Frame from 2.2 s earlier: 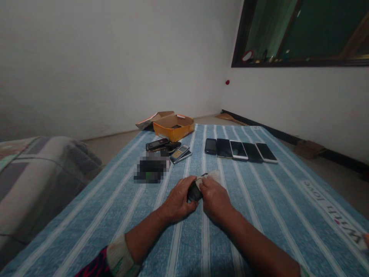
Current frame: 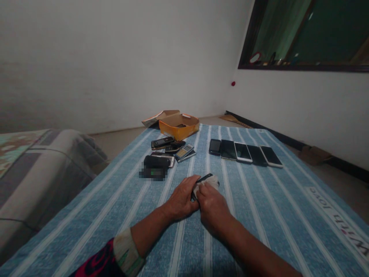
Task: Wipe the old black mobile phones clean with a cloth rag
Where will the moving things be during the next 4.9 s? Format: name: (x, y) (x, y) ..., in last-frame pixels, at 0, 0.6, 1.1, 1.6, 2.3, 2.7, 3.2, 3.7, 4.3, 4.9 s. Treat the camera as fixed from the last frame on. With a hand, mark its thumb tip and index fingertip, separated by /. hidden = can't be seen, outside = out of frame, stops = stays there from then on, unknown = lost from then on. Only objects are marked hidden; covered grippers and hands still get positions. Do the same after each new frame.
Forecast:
black mobile phone: (203, 183) (201, 188) (201, 189) (200, 189) (200, 191) (198, 191) (200, 187) (202, 185) (201, 189) (201, 189)
white cloth rag: (208, 183) (214, 179) (215, 179) (210, 184) (211, 180) (207, 182) (205, 184) (203, 187) (214, 181) (212, 179)
right hand: (202, 200)/(193, 190) (208, 193)/(200, 185) (210, 192)/(202, 185) (208, 199)/(199, 189) (213, 188)/(204, 180) (203, 198)/(192, 188) (204, 201)/(194, 191) (203, 208)/(191, 198) (216, 192)/(204, 184) (214, 191)/(203, 182)

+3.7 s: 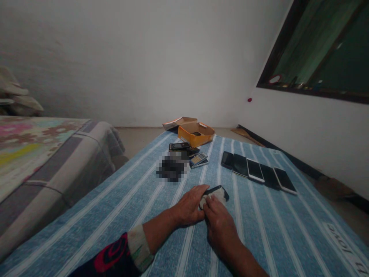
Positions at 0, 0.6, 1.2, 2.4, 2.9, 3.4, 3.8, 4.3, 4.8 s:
white cloth rag: (213, 196) (225, 192) (223, 190) (215, 194) (214, 194) (223, 190) (216, 190) (215, 194) (220, 199)
right hand: (212, 218)/(201, 204) (225, 204)/(215, 193) (223, 202)/(214, 191) (208, 207)/(201, 201) (208, 210)/(200, 201) (219, 201)/(211, 190) (211, 205)/(202, 194) (211, 212)/(202, 198) (216, 214)/(207, 201)

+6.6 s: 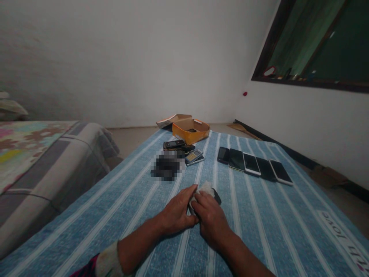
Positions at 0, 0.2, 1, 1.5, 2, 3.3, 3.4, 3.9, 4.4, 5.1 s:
black mobile phone: (205, 199) (201, 202) (200, 200) (202, 199) (202, 197) (213, 195) (213, 195) (211, 196) (207, 196) (207, 196)
white cloth rag: (204, 192) (210, 188) (211, 190) (216, 190) (214, 190) (212, 191) (212, 190) (209, 189) (214, 190) (209, 190)
left hand: (197, 217)/(199, 187) (197, 220)/(200, 187) (197, 213)/(200, 187) (196, 210)/(200, 187) (200, 209)/(201, 187) (205, 208)/(205, 189) (205, 208)/(205, 189) (204, 208)/(205, 189) stops
right hand: (200, 211)/(190, 203) (205, 201)/(199, 197) (208, 208)/(198, 196) (213, 205)/(203, 193) (212, 204)/(203, 205) (210, 208)/(198, 202) (208, 207)/(198, 200) (209, 208)/(198, 199) (216, 204)/(205, 197) (208, 207)/(197, 199)

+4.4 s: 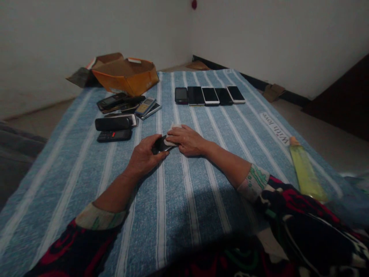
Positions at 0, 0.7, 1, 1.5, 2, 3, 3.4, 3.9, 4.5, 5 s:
black mobile phone: (167, 142) (167, 142) (166, 143) (167, 141) (166, 143) (161, 146) (162, 145) (162, 146) (164, 148) (163, 139)
white cloth rag: (172, 135) (167, 136) (173, 135) (167, 137) (163, 138) (163, 139) (165, 142) (165, 143) (162, 144) (163, 136)
left hand: (167, 153)/(164, 138) (167, 153)/(165, 138) (168, 153)/(165, 138) (169, 151)/(165, 138) (164, 154)/(161, 138) (161, 154)/(158, 134) (161, 152)/(162, 133) (161, 152)/(162, 133) (161, 150)/(163, 145) (160, 139)/(163, 138)
right hand: (178, 145)/(166, 144) (171, 150)/(159, 149) (177, 144)/(166, 146) (170, 149)/(159, 148) (163, 152)/(156, 149) (166, 146)/(156, 142) (166, 145)/(160, 142) (168, 145)/(161, 142) (169, 145)/(162, 146) (167, 136)/(162, 136)

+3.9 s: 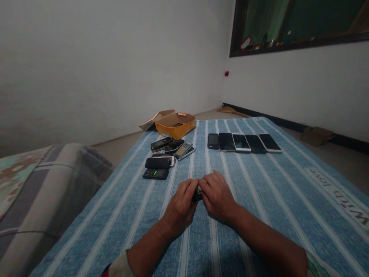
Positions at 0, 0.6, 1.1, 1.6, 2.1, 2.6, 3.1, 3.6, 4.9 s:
black mobile phone: (198, 192) (199, 193) (199, 183) (199, 168) (199, 165) (198, 165) (201, 164) (202, 164) (199, 166)
white cloth rag: (200, 188) (198, 190) (199, 180) (199, 166) (199, 162) (198, 162) (208, 160) (210, 161) (199, 163)
left hand: (196, 197)/(200, 180) (196, 195)/(199, 189) (197, 183)/(199, 182) (197, 169)/(200, 168) (197, 167)/(200, 161) (196, 167)/(199, 161) (196, 168)/(198, 161) (197, 168)/(199, 160) (198, 168)/(201, 163)
right hand: (203, 191)/(197, 186) (204, 192)/(198, 191) (204, 181)/(199, 180) (203, 168)/(197, 166) (205, 165)/(198, 159) (204, 167)/(196, 160) (212, 164)/(205, 157) (212, 162)/(206, 156) (205, 167)/(198, 160)

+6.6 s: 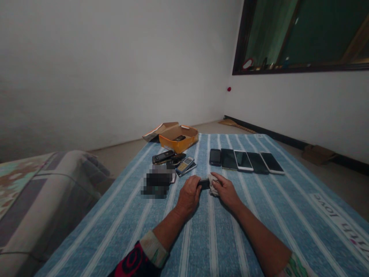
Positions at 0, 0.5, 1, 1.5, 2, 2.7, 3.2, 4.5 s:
black mobile phone: (204, 184) (204, 182) (203, 180) (203, 175) (204, 180) (193, 180) (197, 187) (199, 190)
white cloth rag: (213, 185) (215, 181) (205, 177) (209, 183) (212, 187) (204, 188) stops
left hand: (199, 186)/(203, 180) (201, 185)/(203, 178) (204, 183)/(208, 176) (202, 182)/(203, 181) (206, 187)/(205, 191) (195, 188)/(190, 173) (197, 191)/(194, 178) (198, 192)/(198, 187)
right hand: (213, 182)/(209, 174) (213, 177)/(211, 171) (209, 178)/(203, 172) (211, 175)/(207, 169) (215, 183)/(208, 175) (206, 186)/(200, 182) (210, 189)/(204, 186) (207, 189)/(203, 187)

